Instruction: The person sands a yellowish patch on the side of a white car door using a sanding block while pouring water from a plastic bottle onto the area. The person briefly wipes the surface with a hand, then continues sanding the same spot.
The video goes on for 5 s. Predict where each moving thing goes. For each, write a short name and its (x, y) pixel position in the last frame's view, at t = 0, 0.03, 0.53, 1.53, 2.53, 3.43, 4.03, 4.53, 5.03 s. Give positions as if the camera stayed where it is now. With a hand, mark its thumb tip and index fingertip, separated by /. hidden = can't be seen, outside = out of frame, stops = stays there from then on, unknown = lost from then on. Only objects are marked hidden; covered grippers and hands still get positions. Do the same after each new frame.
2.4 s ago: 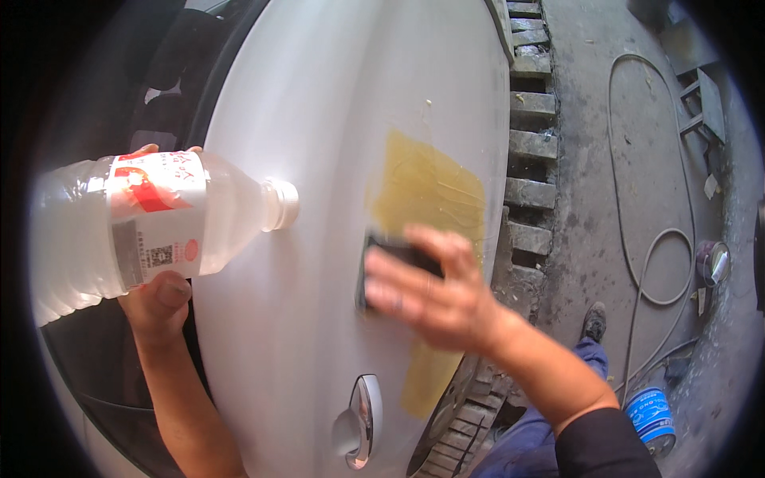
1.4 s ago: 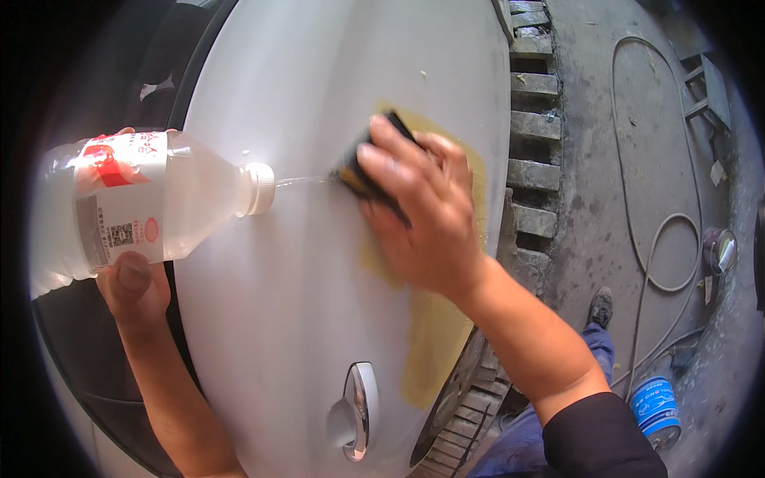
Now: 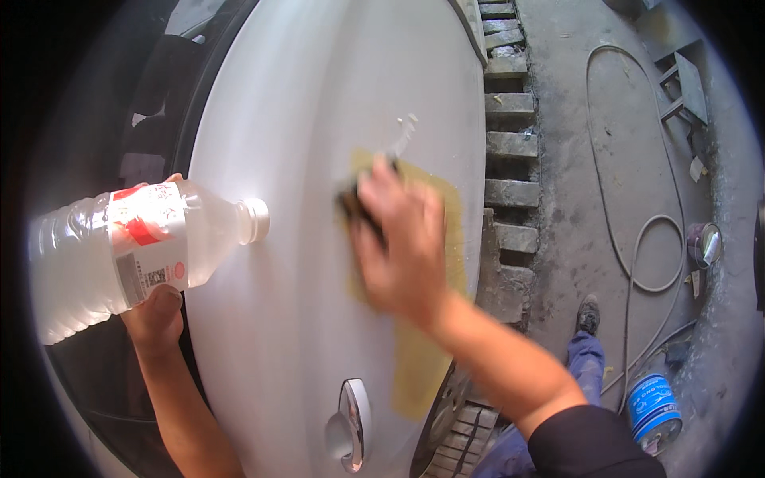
clear plastic water bottle with red and white label: (146, 246) (143, 248) (150, 247) (156, 245) (159, 246) (144, 223) (142, 246) (138, 252) (135, 264)
black sanding block: (373, 203) (374, 240) (373, 265) (370, 178) (381, 256) (422, 180) (406, 284) (412, 291) (411, 287)
left hand: (172, 285)/(134, 185) (170, 285)/(133, 187) (169, 287)/(134, 189) (191, 288)/(156, 197) (188, 289)/(151, 197) (131, 272)/(125, 201) (152, 294)/(123, 198) (163, 278)/(131, 195) (154, 304)/(111, 230)
right hand: (372, 227)/(374, 186) (370, 271)/(367, 234) (367, 288)/(367, 252) (359, 177)/(378, 131) (378, 277)/(375, 246) (413, 199)/(429, 158) (401, 308)/(418, 266) (408, 297)/(425, 252) (406, 299)/(421, 255)

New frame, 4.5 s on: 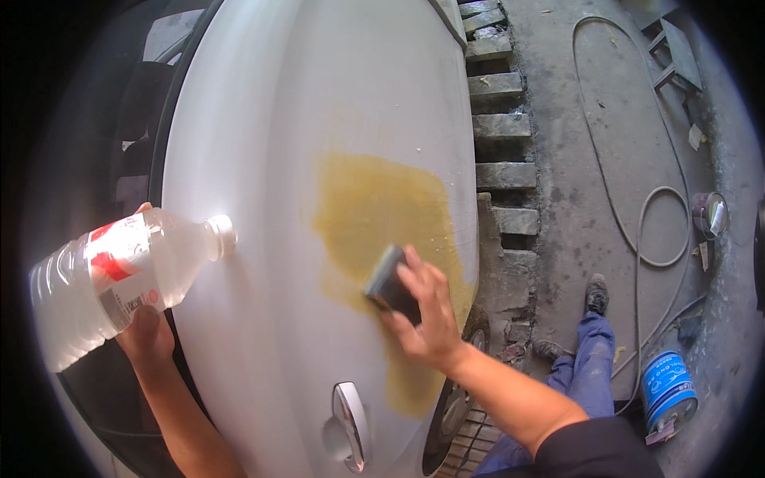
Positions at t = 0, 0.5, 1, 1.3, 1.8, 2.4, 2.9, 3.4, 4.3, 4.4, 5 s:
clear plastic water bottle with red and white label: (124, 275) (126, 286) (125, 287) (128, 287) (129, 288) (129, 283) (130, 280) (132, 284) (135, 272) (132, 279) (139, 258)
black sanding block: (394, 287) (392, 283) (376, 237) (375, 241) (385, 274) (376, 146) (368, 110) (344, 164) (383, 162) (389, 293) (400, 335)
left hand: (146, 296)/(114, 223) (145, 322)/(102, 257) (139, 309)/(108, 266) (154, 323)/(112, 266) (154, 323)/(113, 266) (153, 323)/(112, 264) (162, 323)/(120, 265) (154, 325)/(113, 263) (144, 321)/(112, 244) (142, 321)/(109, 237) (124, 291)/(112, 228)
right hand: (393, 293)/(402, 246) (390, 296)/(398, 249) (378, 274)/(388, 223) (376, 274)/(387, 221) (382, 287)/(396, 238) (368, 173)/(388, 122) (363, 156)/(386, 97) (355, 200)/(343, 136) (379, 185)/(393, 136) (387, 319)/(398, 276) (397, 351)/(408, 315)

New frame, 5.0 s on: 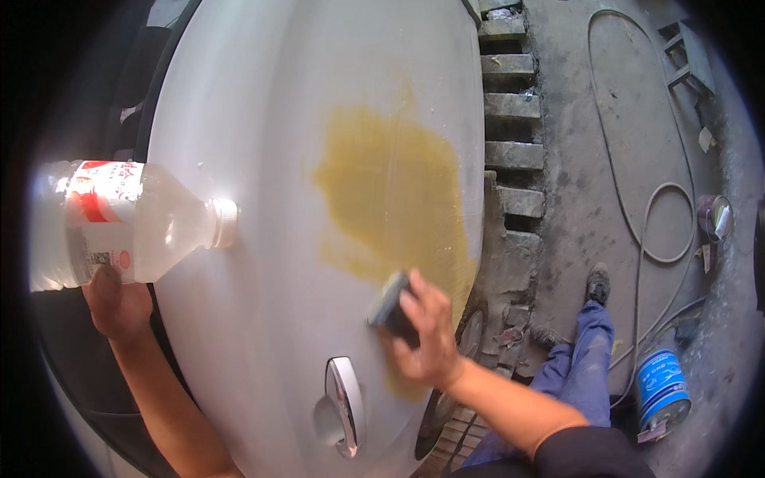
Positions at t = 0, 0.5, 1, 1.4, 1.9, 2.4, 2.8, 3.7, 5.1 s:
clear plastic water bottle with red and white label: (119, 223) (115, 219) (122, 207) (120, 199) (111, 199) (106, 220) (106, 239) (102, 233) (99, 242)
black sanding block: (397, 308) (391, 309) (388, 308) (393, 340) (393, 336) (398, 315) (390, 317) (395, 236) (366, 245)
left hand: (101, 259)/(94, 194) (74, 253)/(90, 184) (80, 248)/(94, 179) (75, 240)/(86, 191) (74, 231)/(88, 160) (92, 266)/(85, 164) (90, 293)/(80, 186) (94, 277)/(85, 185) (102, 295)/(85, 190)
right hand: (393, 326)/(406, 286) (384, 328)/(399, 292) (382, 328)/(396, 293) (383, 361)/(399, 326) (386, 358)/(402, 326) (396, 333)/(395, 306) (389, 327)/(394, 291) (385, 266)/(407, 219) (361, 280)/(379, 227)

